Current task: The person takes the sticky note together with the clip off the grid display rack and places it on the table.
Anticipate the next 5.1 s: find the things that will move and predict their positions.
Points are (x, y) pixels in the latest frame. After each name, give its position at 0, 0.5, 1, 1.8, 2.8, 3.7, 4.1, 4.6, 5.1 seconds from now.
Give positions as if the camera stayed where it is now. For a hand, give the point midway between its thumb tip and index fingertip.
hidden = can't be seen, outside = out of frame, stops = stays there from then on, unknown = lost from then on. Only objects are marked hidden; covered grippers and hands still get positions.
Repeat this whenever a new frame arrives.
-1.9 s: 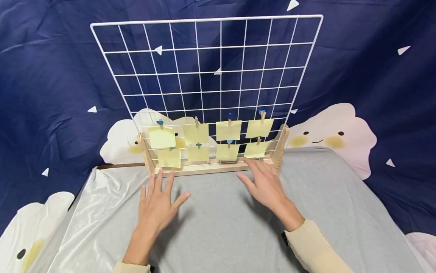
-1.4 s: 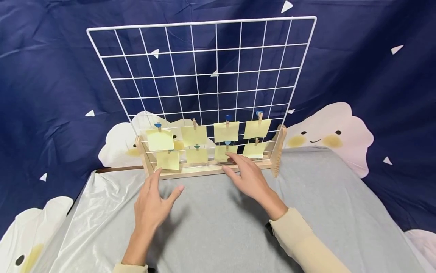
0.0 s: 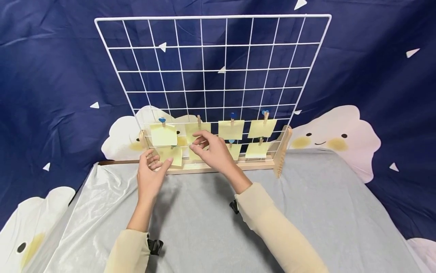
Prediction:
yellow sticky note: (163, 135) (163, 135) (163, 135) (163, 135) (161, 135) (157, 142) (152, 145) (149, 150) (142, 156)
wooden clip with blue decoration: (163, 122) (163, 122) (163, 122) (163, 121) (165, 117) (194, 122) (209, 126) (221, 134) (233, 141)
left hand: (167, 153) (165, 147) (162, 144) (162, 143) (160, 144) (153, 151) (148, 154) (144, 160) (138, 165)
right hand: (197, 140) (185, 134) (175, 126) (166, 118) (170, 115) (199, 120) (215, 124) (227, 131) (240, 139)

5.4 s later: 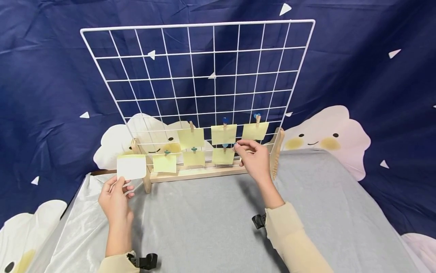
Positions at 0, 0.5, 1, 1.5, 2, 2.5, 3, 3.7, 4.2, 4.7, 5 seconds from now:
yellow sticky note: (131, 167) (128, 172) (125, 174) (122, 176) (120, 179) (120, 182) (121, 185) (120, 187) (122, 190) stops
wooden clip with blue decoration: (235, 146) (249, 148) (266, 153) (275, 157) (281, 163) (287, 168) (289, 174) stops
left hand: (128, 176) (124, 181) (122, 184) (119, 185) (116, 188) (116, 192) (117, 194) (116, 197) stops
right hand: (241, 144) (254, 146) (272, 150) (282, 154) (291, 159) (296, 165) (297, 172) (299, 177) stops

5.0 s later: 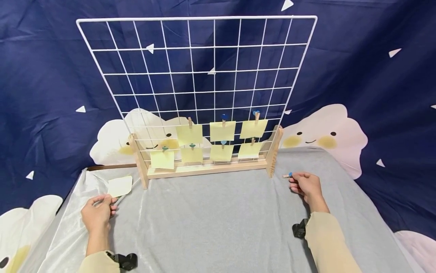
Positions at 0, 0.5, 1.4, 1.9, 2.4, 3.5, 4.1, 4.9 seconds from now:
left hand: (114, 196) (119, 189) (133, 182) (145, 177) (153, 174) (162, 161) (167, 155) (173, 150)
right hand: (298, 174) (298, 170) (283, 159) (271, 154) (260, 151) (232, 138) (217, 131) (203, 122)

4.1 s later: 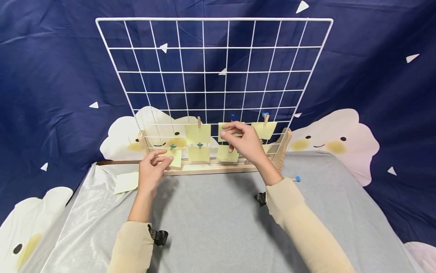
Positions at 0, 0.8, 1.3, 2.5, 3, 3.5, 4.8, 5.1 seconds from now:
yellow sticky note: (198, 134) (198, 134) (198, 134) (198, 134) (196, 134) (195, 135) (183, 135) (181, 138)
wooden clip with dark navy decoration: (200, 121) (200, 121) (200, 121) (201, 120) (200, 120) (200, 120) (216, 124) (220, 128)
left hand: (175, 154) (181, 149) (186, 144) (192, 133) (192, 132) (192, 132) (177, 133) (174, 136)
right hand: (226, 131) (213, 122) (206, 119) (202, 116) (202, 117) (203, 119) (219, 123) (225, 126)

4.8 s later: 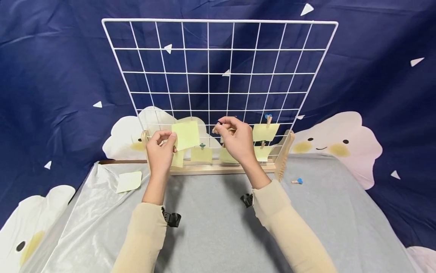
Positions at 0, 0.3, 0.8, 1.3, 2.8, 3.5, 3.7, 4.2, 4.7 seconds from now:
yellow sticky note: (186, 135) (183, 138) (178, 144) (172, 152) (154, 169) (141, 175) (139, 178) (133, 184) (134, 188)
wooden clip with dark navy decoration: (219, 125) (223, 129) (232, 134) (241, 139) (273, 154) (287, 163) (286, 167) (292, 173) (294, 178)
left hand: (180, 133) (177, 136) (171, 142) (165, 149) (146, 166) (133, 174) (132, 174) (126, 180) (128, 184)
right hand: (222, 124) (228, 127) (236, 131) (247, 137) (279, 153) (294, 161) (295, 164) (301, 170) (303, 176)

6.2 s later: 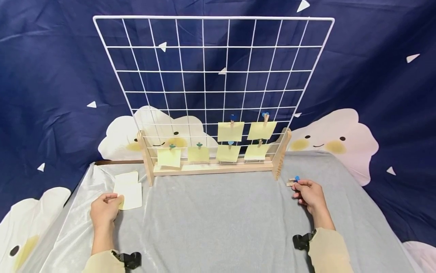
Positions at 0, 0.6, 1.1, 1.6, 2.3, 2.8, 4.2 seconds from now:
left hand: (125, 197) (124, 195) (126, 190) (137, 182) (151, 178) (158, 175) (185, 158)
right hand: (300, 182) (300, 180) (301, 176) (299, 171) (290, 162) (284, 156) (263, 133)

